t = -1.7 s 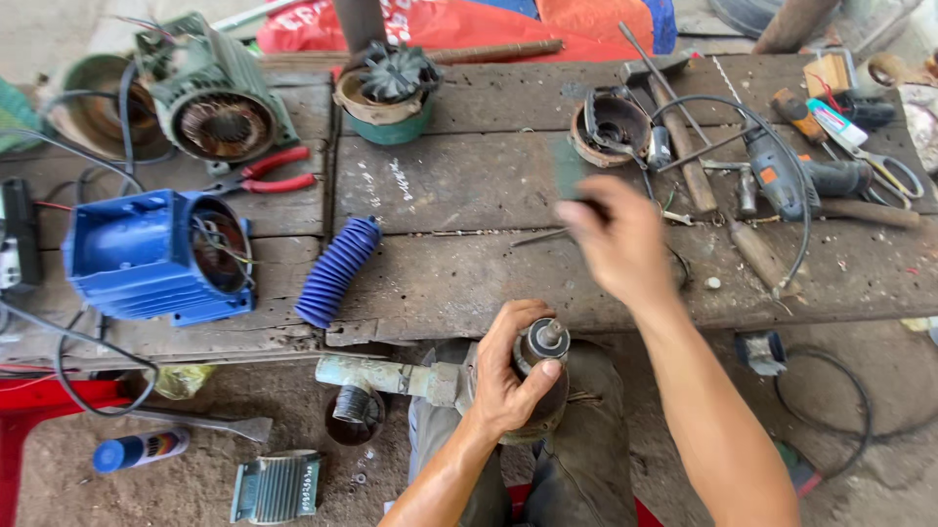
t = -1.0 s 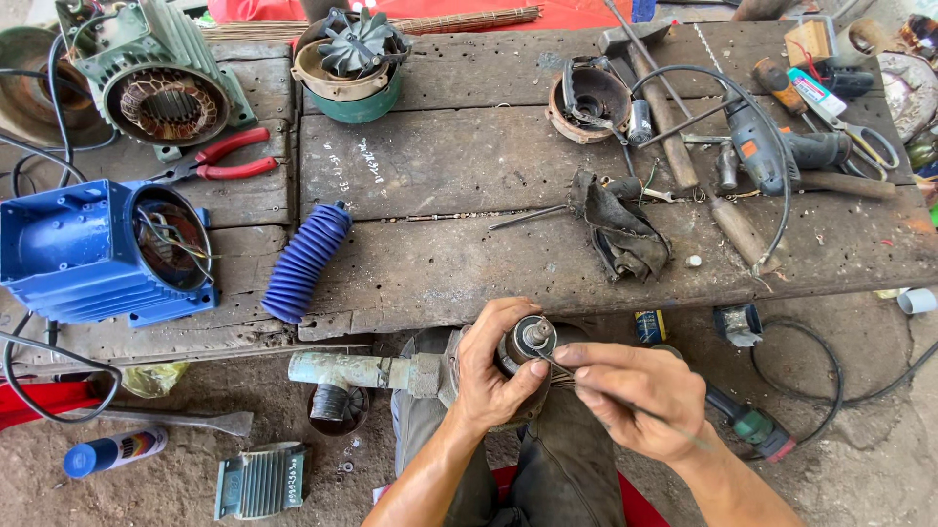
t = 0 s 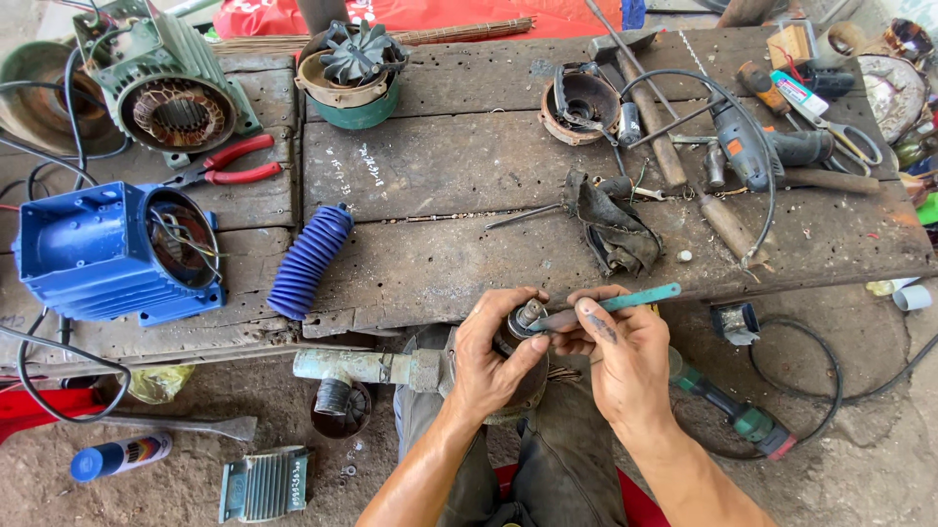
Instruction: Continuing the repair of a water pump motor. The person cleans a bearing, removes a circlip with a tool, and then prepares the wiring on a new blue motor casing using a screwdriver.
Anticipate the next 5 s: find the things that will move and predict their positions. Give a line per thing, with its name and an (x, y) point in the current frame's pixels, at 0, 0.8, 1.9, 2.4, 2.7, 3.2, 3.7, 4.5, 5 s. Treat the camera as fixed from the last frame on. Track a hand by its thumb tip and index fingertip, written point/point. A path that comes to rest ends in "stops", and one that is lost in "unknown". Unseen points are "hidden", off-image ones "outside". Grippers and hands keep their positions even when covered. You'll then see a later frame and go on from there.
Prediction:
teal hacksaw blade tool: (608, 305) (529, 217) (522, 244) stops
blue ribbed grease tube: (309, 261) (309, 261) (405, 274) (412, 278) (407, 279) (404, 279) (410, 270) (388, 292) (382, 259)
small dark bearing seal ring: (528, 316) hidden (432, 240) stops
left hand: (546, 338)/(534, 292) (428, 237)/(428, 229) (415, 277)/(408, 244) (426, 277)/(417, 251) (426, 274)/(414, 253) (425, 272)/(415, 255) (408, 241)/(398, 228) (417, 226)/(390, 208) (404, 230)/(340, 183)
right hand: (580, 301)/(571, 302) (543, 244)/(542, 229) (590, 334)/(590, 309) (418, 326)/(433, 269) (404, 300)/(407, 247) (401, 299)/(399, 247) (527, 367)/(522, 319) (552, 372)/(529, 360) (544, 389)/(514, 344)

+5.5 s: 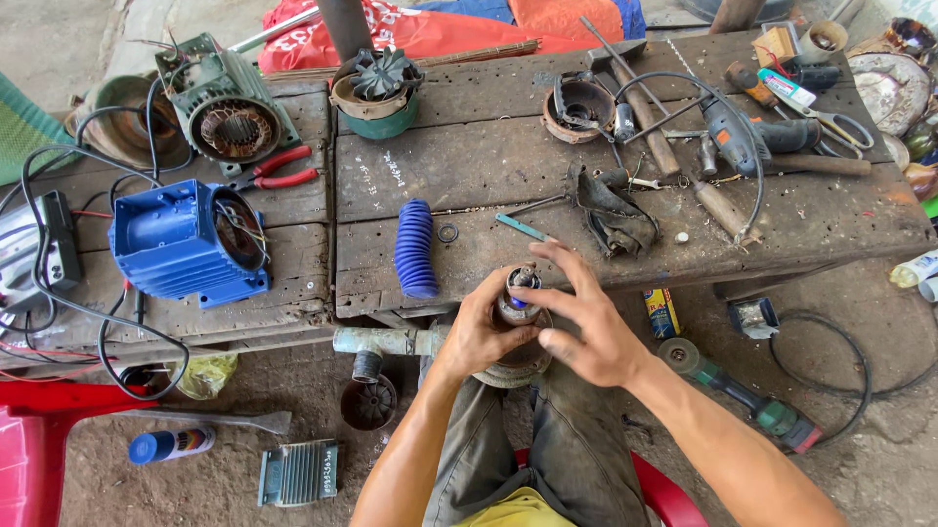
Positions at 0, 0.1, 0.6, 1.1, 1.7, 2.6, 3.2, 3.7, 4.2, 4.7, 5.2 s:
left hand: (540, 333)/(531, 269) (538, 334)/(528, 265) (540, 326)/(514, 266) (542, 326)/(525, 255) (540, 321)/(512, 267) (538, 320)/(520, 264) (540, 321)/(520, 257) (536, 327)/(527, 269) (541, 317)/(508, 269) (541, 320)/(535, 264) (542, 323)/(530, 268)
right hand: (546, 335)/(512, 296) (557, 328)/(522, 294) (543, 321)/(514, 289) (557, 325)/(521, 310) (539, 329)/(514, 295) (531, 330)/(513, 291) (540, 315)/(516, 284) (551, 308)/(530, 283) (556, 300)/(553, 281) (560, 306)/(526, 283) (564, 300)/(545, 264)

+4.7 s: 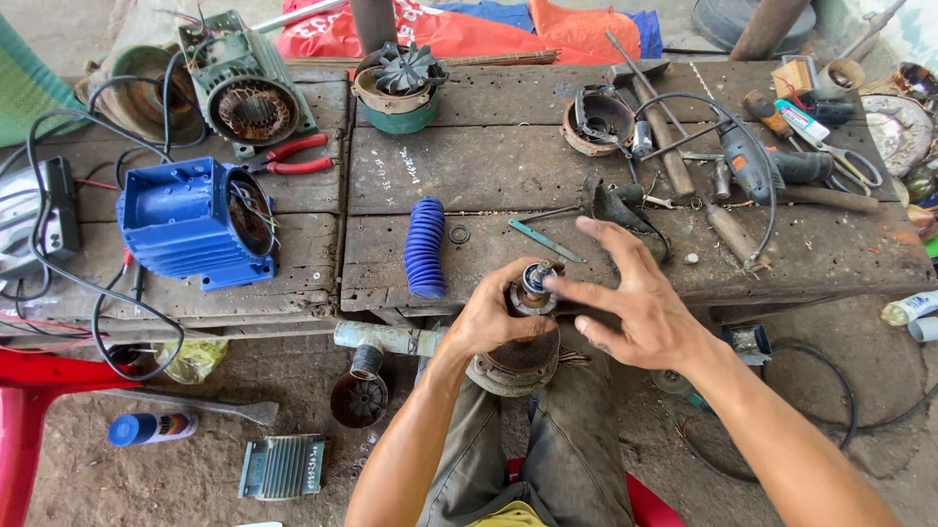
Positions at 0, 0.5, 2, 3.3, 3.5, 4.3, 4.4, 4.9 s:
blue ribbed grease tube: (425, 247) (425, 247) (410, 238) (393, 241) (400, 239) (397, 255) stops
left hand: (557, 328)/(555, 271) (557, 330)/(548, 274) (422, 231)/(413, 216) (434, 244)/(413, 186) (433, 247)/(409, 185) (560, 324)/(545, 260) (560, 318)/(536, 257) (559, 315)/(549, 257)
right hand: (581, 314)/(550, 289) (585, 309)/(568, 271) (421, 237)/(405, 206) (563, 313)/(536, 291) (566, 317)/(530, 290) (570, 314)/(534, 291) (575, 310)/(543, 277) (561, 306)/(533, 280)

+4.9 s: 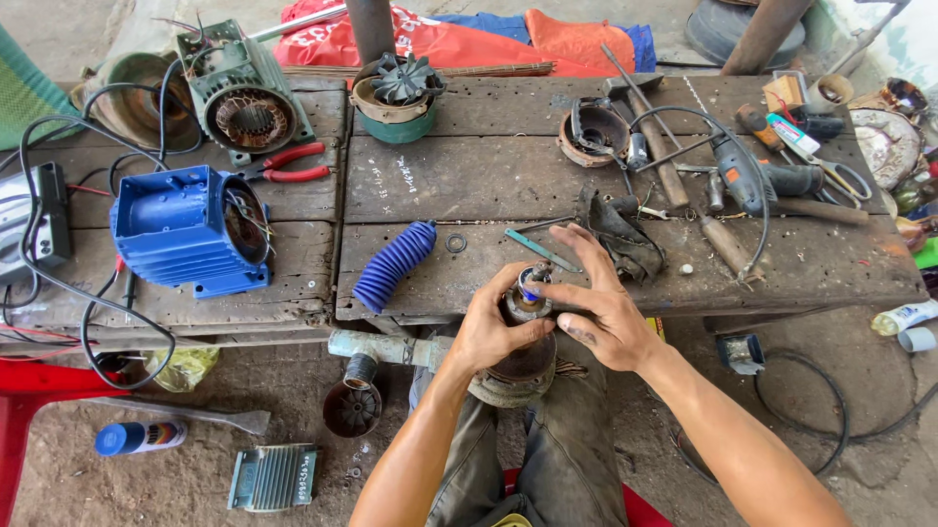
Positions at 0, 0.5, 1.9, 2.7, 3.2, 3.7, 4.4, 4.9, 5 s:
left hand: (556, 325)/(547, 267) (560, 321)/(527, 256) (550, 323)/(503, 231) (549, 332)/(519, 223) (558, 316)/(492, 245) (552, 322)/(496, 231) stops
right hand: (559, 316)/(531, 290) (566, 319)/(533, 295) (563, 310)/(527, 282) (571, 295)/(548, 256) (557, 315)/(550, 288) (556, 320)/(551, 286) (564, 314)/(535, 293) (573, 298)/(543, 283) (570, 291)/(538, 281)

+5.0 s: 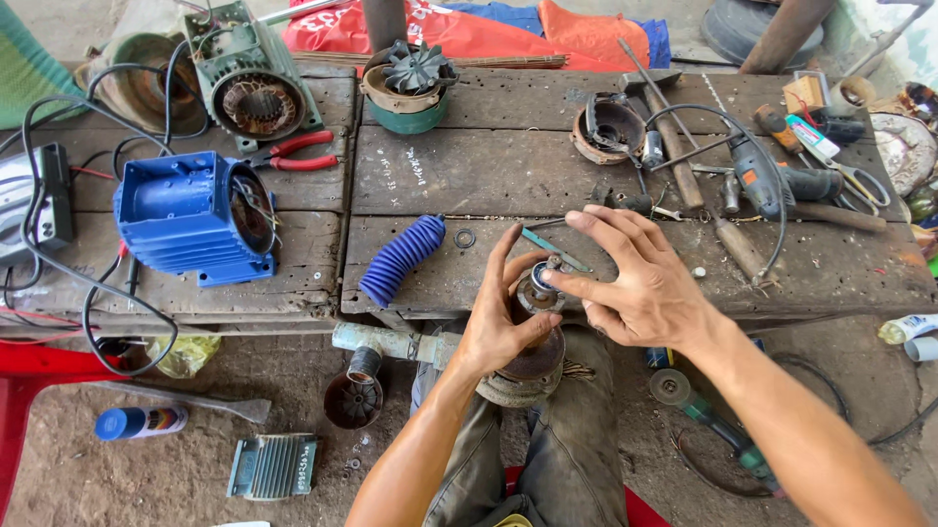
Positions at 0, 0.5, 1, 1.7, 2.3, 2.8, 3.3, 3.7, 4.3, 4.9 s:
left hand: (559, 321)/(513, 227) (558, 320)/(519, 223) (555, 317)/(508, 225) (558, 314)/(517, 221) (562, 320)/(522, 222) (554, 331)/(528, 218) (564, 310)/(496, 227) (564, 310)/(499, 231) (563, 309)/(496, 237) (566, 310)/(491, 230)
right hand: (581, 292)/(549, 281) (576, 311)/(546, 289) (586, 307)/(552, 281) (557, 325)/(531, 275) (576, 306)/(569, 246) (598, 298)/(573, 255) (578, 318)/(559, 281) (581, 315)/(561, 277) (581, 307)/(565, 275) (592, 311)/(561, 296)

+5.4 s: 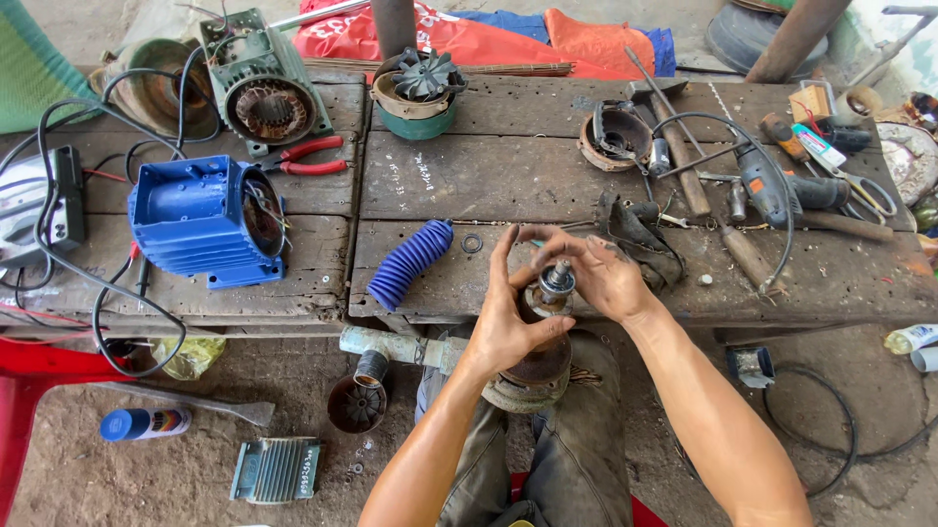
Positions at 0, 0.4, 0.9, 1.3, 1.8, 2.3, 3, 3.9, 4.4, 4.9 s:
small dark bearing seal ring: (472, 243) (472, 243) (472, 243) (472, 243) (472, 243) (476, 245) (552, 206) (562, 272) (562, 288) (565, 279)
dark dirty rag: (640, 242) (640, 242) (640, 242) (640, 242) (640, 242) (628, 238) (658, 228) stops
left hand: (576, 327)/(511, 228) (576, 327)/(514, 233) (576, 326)/(519, 232) (571, 323)/(515, 230) (562, 340)/(515, 230) (468, 261)/(475, 234) (541, 223)/(542, 165) (545, 303)/(551, 264) (557, 307)/(554, 287) (556, 300)/(556, 289)
right hand: (587, 240)/(535, 262) (591, 330)/(570, 288) (608, 319)/(565, 304) (597, 300)/(555, 280) (562, 332)/(534, 305) (640, 273)/(648, 263) (603, 272)/(643, 217) (561, 302)/(544, 228) (563, 305)/(576, 286) (561, 300)/(566, 295)

